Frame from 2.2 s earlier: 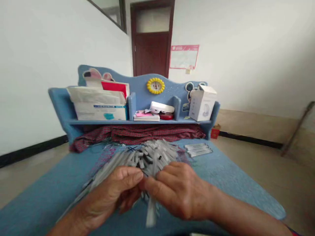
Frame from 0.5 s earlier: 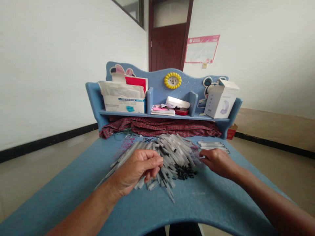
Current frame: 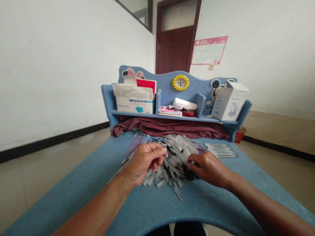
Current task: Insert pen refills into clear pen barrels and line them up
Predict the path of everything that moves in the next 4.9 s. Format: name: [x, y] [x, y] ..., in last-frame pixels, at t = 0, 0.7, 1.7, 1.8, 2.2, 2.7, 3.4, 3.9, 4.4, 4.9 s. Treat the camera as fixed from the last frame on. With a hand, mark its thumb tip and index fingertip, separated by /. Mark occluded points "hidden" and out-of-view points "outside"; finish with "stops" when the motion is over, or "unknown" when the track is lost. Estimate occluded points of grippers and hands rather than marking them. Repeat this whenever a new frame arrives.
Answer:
clear pen barrel: hidden [164, 151] [163, 151] [163, 151] [164, 151] [164, 152] [164, 151] [166, 155] stops
thin black pen refill: hidden hidden hidden hidden hidden [183, 155] [193, 141] [184, 147] hidden hidden
left hand: [168, 150]/[164, 157] [167, 151]/[167, 152] [164, 154]/[167, 152] [164, 154]/[167, 151] [164, 154]/[167, 151] [166, 155]/[168, 152] [165, 154]/[169, 151] [167, 157]/[171, 156] [171, 159]/[175, 159] [170, 157]/[174, 156]
right hand: [190, 165]/[189, 167] [190, 151]/[191, 152] [182, 165]/[182, 163] [182, 165]/[184, 165] [188, 157]/[187, 157] [189, 159]/[186, 159] [212, 137]/[212, 139] [208, 139]/[209, 141] [183, 161]/[177, 152] [180, 155]/[177, 155]

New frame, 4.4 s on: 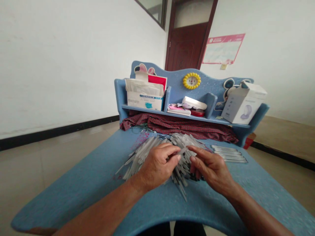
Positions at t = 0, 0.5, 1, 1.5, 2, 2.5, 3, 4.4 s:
clear pen barrel: [176, 154] [175, 152] [176, 153] [180, 155] [181, 156] [182, 160] [184, 164] [185, 163]
small black pen end plug: hidden [183, 152] [192, 148] [190, 148] [190, 150] [190, 155] [191, 160] hidden
left hand: [179, 156]/[183, 156] [178, 154]/[182, 153] [178, 155]/[182, 156] [180, 159]/[183, 160] [180, 160]/[184, 162] [181, 165]/[184, 167] [181, 168]/[185, 170] [181, 167]/[183, 170]
right hand: [191, 159]/[184, 150] [187, 154]/[184, 154] [194, 147]/[193, 149] [191, 148]/[190, 148] [190, 149]/[190, 150] [190, 156]/[190, 155] [191, 162]/[190, 164] [191, 158]/[192, 168]

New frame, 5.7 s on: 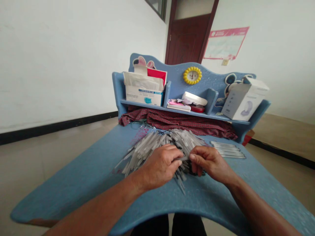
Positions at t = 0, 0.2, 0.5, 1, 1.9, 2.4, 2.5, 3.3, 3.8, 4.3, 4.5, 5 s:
clear pen barrel: [184, 159] [186, 157] [189, 158] [183, 150] [170, 143] hidden hidden hidden [184, 142] [225, 144] hidden [227, 146]
clear pen cap: hidden hidden hidden hidden [194, 170] [183, 165] [183, 165] [183, 157] [185, 157] [189, 178] [185, 188] hidden
left hand: [181, 162]/[183, 163] [181, 160]/[182, 164] [180, 159]/[180, 164] [179, 152]/[178, 154] [176, 141]/[173, 141] [176, 141]/[172, 141] [176, 141]/[172, 141] [176, 144]/[173, 144] [179, 145]/[175, 146] [185, 148]/[177, 157] [188, 151]/[174, 159] [188, 156]/[182, 166]
right hand: [189, 156]/[193, 165] [188, 154]/[194, 165] [188, 152]/[192, 162] [196, 147]/[196, 159] [197, 179]/[203, 182] [181, 173]/[187, 175] [181, 173]/[187, 174] [185, 160]/[186, 162] [185, 160]/[188, 163] [192, 157]/[184, 150] [184, 172]/[174, 166] [234, 153]/[228, 155]

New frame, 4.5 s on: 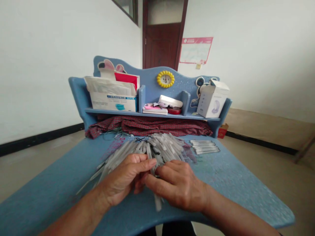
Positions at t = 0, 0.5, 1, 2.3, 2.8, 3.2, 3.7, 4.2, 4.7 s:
clear pen barrel: hidden [197, 148] [202, 155] [199, 159] stops
clear pen barrel: hidden hidden hidden hidden hidden [152, 157] [148, 154] [146, 152] [144, 152]
left hand: [160, 160]/[148, 171] [160, 166]/[157, 178] [160, 165]/[154, 178] [153, 158]/[149, 169] [154, 166]/[162, 153] [152, 163]/[157, 159] [150, 158]/[152, 155] [149, 156]/[151, 153] [146, 155]/[150, 153]
right hand: [156, 186]/[146, 181] [209, 151]/[205, 154] [211, 154]/[206, 156] [177, 160]/[178, 165] [172, 161]/[172, 163] [170, 161]/[169, 164] [186, 178]/[187, 184] [163, 177]/[168, 179] [171, 162]/[173, 171]

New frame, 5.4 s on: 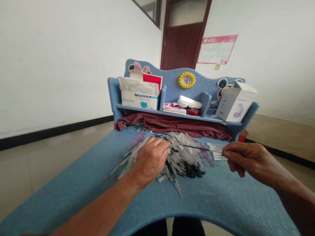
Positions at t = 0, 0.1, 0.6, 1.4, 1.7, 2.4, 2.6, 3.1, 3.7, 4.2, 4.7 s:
clear pen barrel: [169, 147] [170, 148] [176, 154] [178, 162] [179, 163] [181, 164] [180, 163] [180, 163] [181, 165] [182, 167] [182, 169]
small black pen end plug: hidden hidden hidden hidden [203, 171] [195, 154] [192, 152] [190, 153] [191, 157] [192, 161] [192, 163]
left hand: [168, 150]/[171, 149] [169, 151]/[171, 151] [175, 157]/[176, 157] [182, 168]/[187, 168] [183, 168]/[186, 170] [184, 172]/[186, 173] [184, 171]/[186, 173] [184, 168]/[187, 170] [185, 172]/[186, 175] [185, 175]/[184, 179] [184, 176]/[183, 180]
right hand: [223, 153]/[229, 166] [221, 154]/[229, 167] [222, 151]/[227, 160] [198, 167]/[201, 173] [208, 173]/[206, 175] [196, 154]/[194, 154] [193, 152]/[191, 152] [192, 152]/[189, 151] [193, 159]/[191, 159] [193, 165]/[193, 167] [192, 167]/[192, 169]

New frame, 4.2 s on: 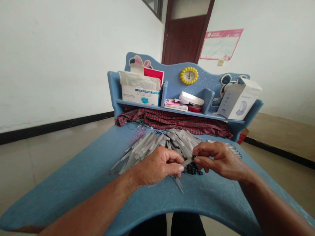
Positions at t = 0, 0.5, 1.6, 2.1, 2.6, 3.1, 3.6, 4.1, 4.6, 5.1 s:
clear pen barrel: [184, 164] [183, 166] [184, 169] [184, 168] [184, 169] [184, 170] [182, 169] [182, 168] [163, 150] [154, 135]
left hand: [186, 171]/[185, 175] [185, 173]/[184, 176] [184, 177]/[183, 178] [184, 175]/[182, 176] [184, 177]/[183, 178] [184, 179]/[182, 176] [184, 177]/[181, 178] [181, 177]/[179, 180] [172, 141]/[169, 143] [157, 126]/[155, 128]
right hand: [194, 162]/[194, 163] [194, 163]/[193, 165] [193, 164]/[200, 179] [194, 163]/[193, 169] [193, 161]/[198, 176] [191, 168]/[195, 174] [188, 164]/[197, 174] [188, 161]/[196, 173] [182, 144]/[186, 147] [182, 154]/[186, 159]

